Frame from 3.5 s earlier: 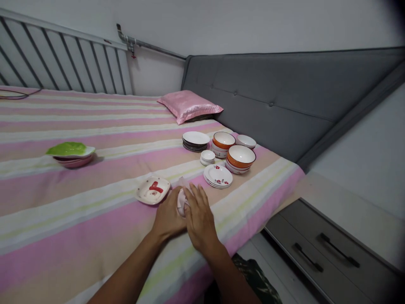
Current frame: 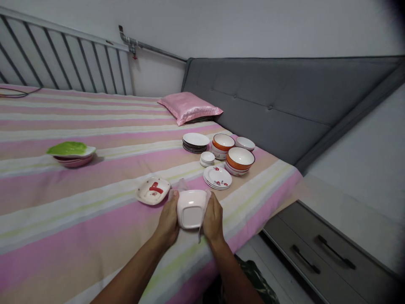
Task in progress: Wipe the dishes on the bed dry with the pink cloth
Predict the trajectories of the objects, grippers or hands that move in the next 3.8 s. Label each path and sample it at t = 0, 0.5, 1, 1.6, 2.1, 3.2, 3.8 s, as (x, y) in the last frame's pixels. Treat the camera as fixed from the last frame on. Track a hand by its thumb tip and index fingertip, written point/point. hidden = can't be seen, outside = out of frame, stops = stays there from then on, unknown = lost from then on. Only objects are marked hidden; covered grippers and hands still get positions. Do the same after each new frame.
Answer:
pink square dish with cartoon print: (191, 209) (190, 217) (182, 207) (176, 200) (183, 213) (178, 201) (184, 209)
pink cloth: (203, 216) (201, 235) (189, 195) (181, 200) (190, 203) (184, 202) (194, 204)
left hand: (178, 192)/(186, 192) (187, 196)/(192, 203) (173, 190)/(183, 189) (169, 189)/(181, 184) (179, 189)/(185, 194) (166, 189)/(182, 183) (175, 189)/(188, 189)
right hand: (212, 195)/(204, 191) (201, 199)/(195, 205) (192, 198)/(188, 184) (186, 210)/(184, 189) (200, 207)/(188, 194) (184, 211)/(187, 190) (201, 207)/(193, 191)

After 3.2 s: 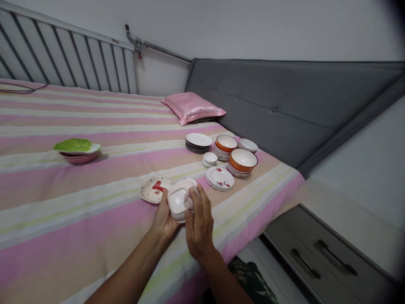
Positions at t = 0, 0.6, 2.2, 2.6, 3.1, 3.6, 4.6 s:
pink square dish with cartoon print: (182, 200) (188, 208) (190, 204) (186, 200) (196, 213) (184, 203) (191, 208)
pink cloth: (189, 201) (199, 204) (205, 212) (204, 212) (209, 211) hidden hidden
left hand: (170, 188)/(186, 183) (179, 188)/(192, 188) (189, 196)/(190, 189) (186, 193)/(187, 186) (202, 208)/(201, 199) (184, 195)/(186, 186) (203, 212)/(200, 201)
right hand: (189, 210)/(192, 189) (206, 207)/(198, 191) (211, 196)/(210, 188) (209, 197)/(212, 185) (214, 195)/(206, 191) (195, 205)/(193, 185) (204, 206)/(195, 190)

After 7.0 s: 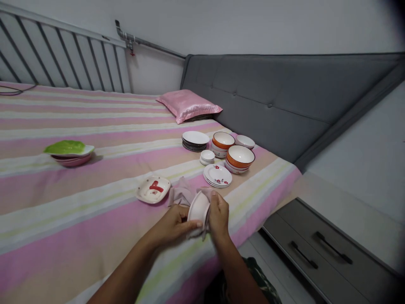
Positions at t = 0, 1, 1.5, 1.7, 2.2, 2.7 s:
pink square dish with cartoon print: (198, 213) (189, 215) (191, 212) (189, 202) (193, 192) (189, 190)
pink cloth: (206, 221) (203, 219) (201, 217) (199, 219) (196, 221) (199, 219)
left hand: (203, 223)/(199, 232) (196, 210)/(190, 216) (195, 208)/(195, 212) (192, 203)/(191, 207) (195, 208)/(194, 211) (188, 206)/(194, 200)
right hand: (213, 192)/(202, 189) (198, 199)/(184, 193) (205, 194)/(195, 188) unknown

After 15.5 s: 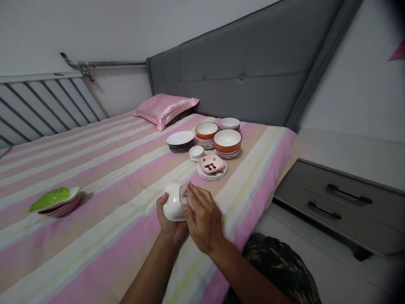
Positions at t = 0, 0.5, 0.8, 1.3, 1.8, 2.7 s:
cream square dish with red print: (175, 202) (173, 201) (170, 199) (170, 201) (175, 201) (191, 195)
pink cloth: (185, 194) (179, 198) (177, 202) (180, 205) (205, 202) hidden
left hand: (167, 194)/(181, 185) (163, 194)/(183, 183) (157, 194)/(179, 182) (158, 195)/(181, 181) (165, 199)/(181, 182) (200, 212)/(178, 171)
right hand: (186, 205)/(186, 185) (181, 212)/(173, 194) (180, 214)/(171, 199) (188, 208)/(179, 193) (209, 193)/(207, 179) unknown

